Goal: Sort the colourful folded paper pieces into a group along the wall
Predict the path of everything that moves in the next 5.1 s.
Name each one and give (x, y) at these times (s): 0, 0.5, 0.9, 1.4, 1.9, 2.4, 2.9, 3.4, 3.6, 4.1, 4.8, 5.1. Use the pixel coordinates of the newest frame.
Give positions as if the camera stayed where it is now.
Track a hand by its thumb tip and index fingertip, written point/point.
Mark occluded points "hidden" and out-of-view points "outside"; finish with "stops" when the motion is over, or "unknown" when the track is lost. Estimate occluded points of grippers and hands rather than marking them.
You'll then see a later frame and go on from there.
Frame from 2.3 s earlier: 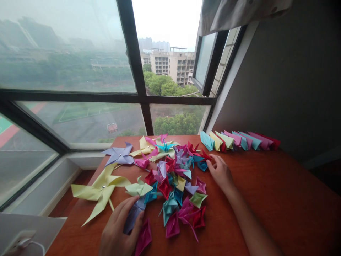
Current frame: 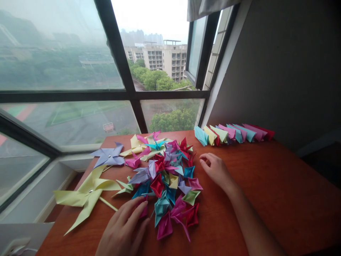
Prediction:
lavender paper crane: (172, 151) (172, 151) (172, 151) (172, 151) (170, 155) (167, 158) (160, 164) (168, 169) (168, 171) (169, 168) (168, 161) (171, 162)
left hand: (145, 219)/(148, 204) (158, 185)/(160, 177) (162, 172)/(164, 171) (160, 176)/(164, 175) (159, 175)/(163, 174) (159, 176)/(163, 173) (155, 169)/(156, 176) (161, 176)/(160, 182) (160, 175)/(159, 180) (158, 173)/(155, 175) (157, 170)/(155, 166) (160, 171)/(158, 168)
right hand: (202, 160)/(199, 161) (191, 168)/(191, 173) (188, 171)/(188, 174) (193, 160)/(191, 159) (165, 160)/(165, 152) (173, 161)/(168, 157) (159, 190)/(153, 186) (177, 162)/(175, 164) (181, 163)/(179, 167) (184, 163)/(184, 161) (182, 170)/(180, 168) (181, 169)/(178, 172)

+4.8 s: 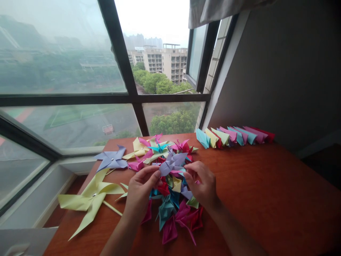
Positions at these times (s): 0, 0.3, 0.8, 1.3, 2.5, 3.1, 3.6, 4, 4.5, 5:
lavender paper crane: (173, 164) (176, 165) (210, 148) (211, 152) (211, 151) (211, 152) (209, 154) stops
pink paper crane: (180, 146) (180, 146) (180, 146) (180, 146) (180, 146) (180, 146) (180, 147) (178, 147) (166, 171) (168, 171)
left hand: (162, 173)/(159, 169) (165, 174)/(162, 171) (157, 170)/(159, 166) (149, 168)/(151, 164) (150, 168)/(151, 166) (150, 168)/(151, 166) (149, 169)/(151, 167) (151, 170)/(153, 168) (164, 176)/(162, 172) (166, 177)/(166, 180)
right hand: (187, 172)/(185, 171) (186, 172)/(183, 174) (217, 152)/(216, 155) (217, 154)/(216, 156) (215, 155)/(215, 157) (217, 153)/(219, 149) (184, 151)/(183, 146) (187, 150)/(186, 140) (177, 167)/(176, 160) (175, 168)/(179, 151)

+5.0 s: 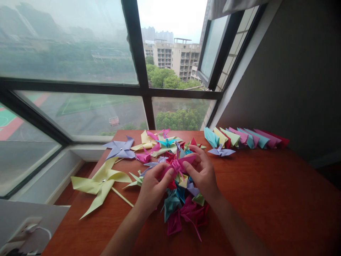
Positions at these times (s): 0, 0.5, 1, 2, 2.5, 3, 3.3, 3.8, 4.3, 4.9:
right hand: (185, 163)/(189, 146) (184, 161)/(187, 150) (185, 162)/(185, 157) (180, 171)/(179, 165) (180, 171)/(178, 165) (180, 171)/(178, 166) (188, 161)/(184, 159) (184, 166)/(185, 159) (190, 159)/(190, 156) (195, 155)/(196, 151)

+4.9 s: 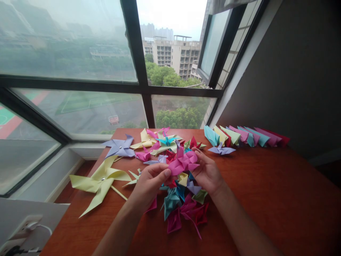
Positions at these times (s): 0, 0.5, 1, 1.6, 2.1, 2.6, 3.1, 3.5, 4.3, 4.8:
pink paper crane: (182, 163) (181, 160) (179, 163) (245, 141) (246, 152) (244, 151) (243, 151) stops
left hand: (172, 172)/(172, 174) (175, 171)/(176, 172) (175, 168)/(175, 169) (173, 165)/(175, 167) stops
right hand: (195, 153)/(196, 149) (195, 149)/(194, 149) (190, 158)/(188, 158) (257, 146)/(256, 145) (258, 155)/(256, 153) (255, 153)/(253, 152) (249, 154)/(249, 153) (248, 154)/(247, 152) (244, 154)/(244, 154) (244, 155)/(243, 155)

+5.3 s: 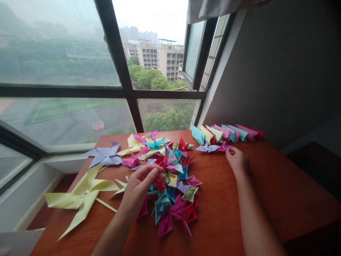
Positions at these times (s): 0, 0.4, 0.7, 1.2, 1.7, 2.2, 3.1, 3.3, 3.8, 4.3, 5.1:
lavender paper crane: (136, 168) (136, 168) (136, 168) (136, 168) (136, 168) (136, 168) (136, 168) (136, 168) (136, 168) (141, 172) (150, 168)
left hand: (160, 170)/(162, 171) (161, 170)/(163, 170) (161, 170)/(163, 171) (161, 170)/(164, 171) (161, 170)/(163, 171) (160, 170)/(164, 171) (161, 170)/(163, 170) (160, 171)/(163, 171) (136, 161)/(139, 160) (148, 169)/(149, 166) (144, 169)/(139, 161)
right hand: (227, 151)/(226, 152) (227, 152)/(226, 153) (227, 153)/(226, 153) (227, 152)/(226, 153) (227, 153)/(227, 154) (226, 152)/(226, 153) (225, 152)/(225, 152) (225, 151)/(225, 152) (230, 147)/(230, 146) (204, 150)/(202, 150) (183, 158)/(180, 157)

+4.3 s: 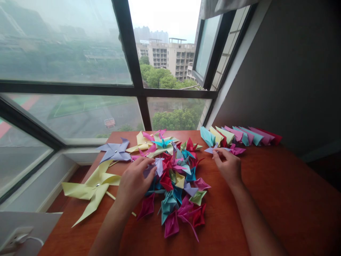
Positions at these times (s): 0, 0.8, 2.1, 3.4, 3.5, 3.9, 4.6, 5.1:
lavender paper crane: (149, 170) (160, 167) (174, 170) (178, 174) (179, 176) (178, 179) (180, 170) (176, 169)
left hand: (156, 167)/(156, 164) (153, 167)/(148, 159) (170, 175)/(172, 177) (168, 178)/(168, 185) (167, 181)/(166, 188) (160, 184)/(161, 191) (168, 179)/(169, 181) (165, 179)/(164, 188)
right hand: (214, 152)/(212, 152) (192, 159)/(188, 158) (183, 172)/(182, 175) (191, 164)/(189, 171) (194, 165)/(192, 173) (198, 164)/(197, 177) (198, 159)/(193, 170) (189, 163)/(187, 174)

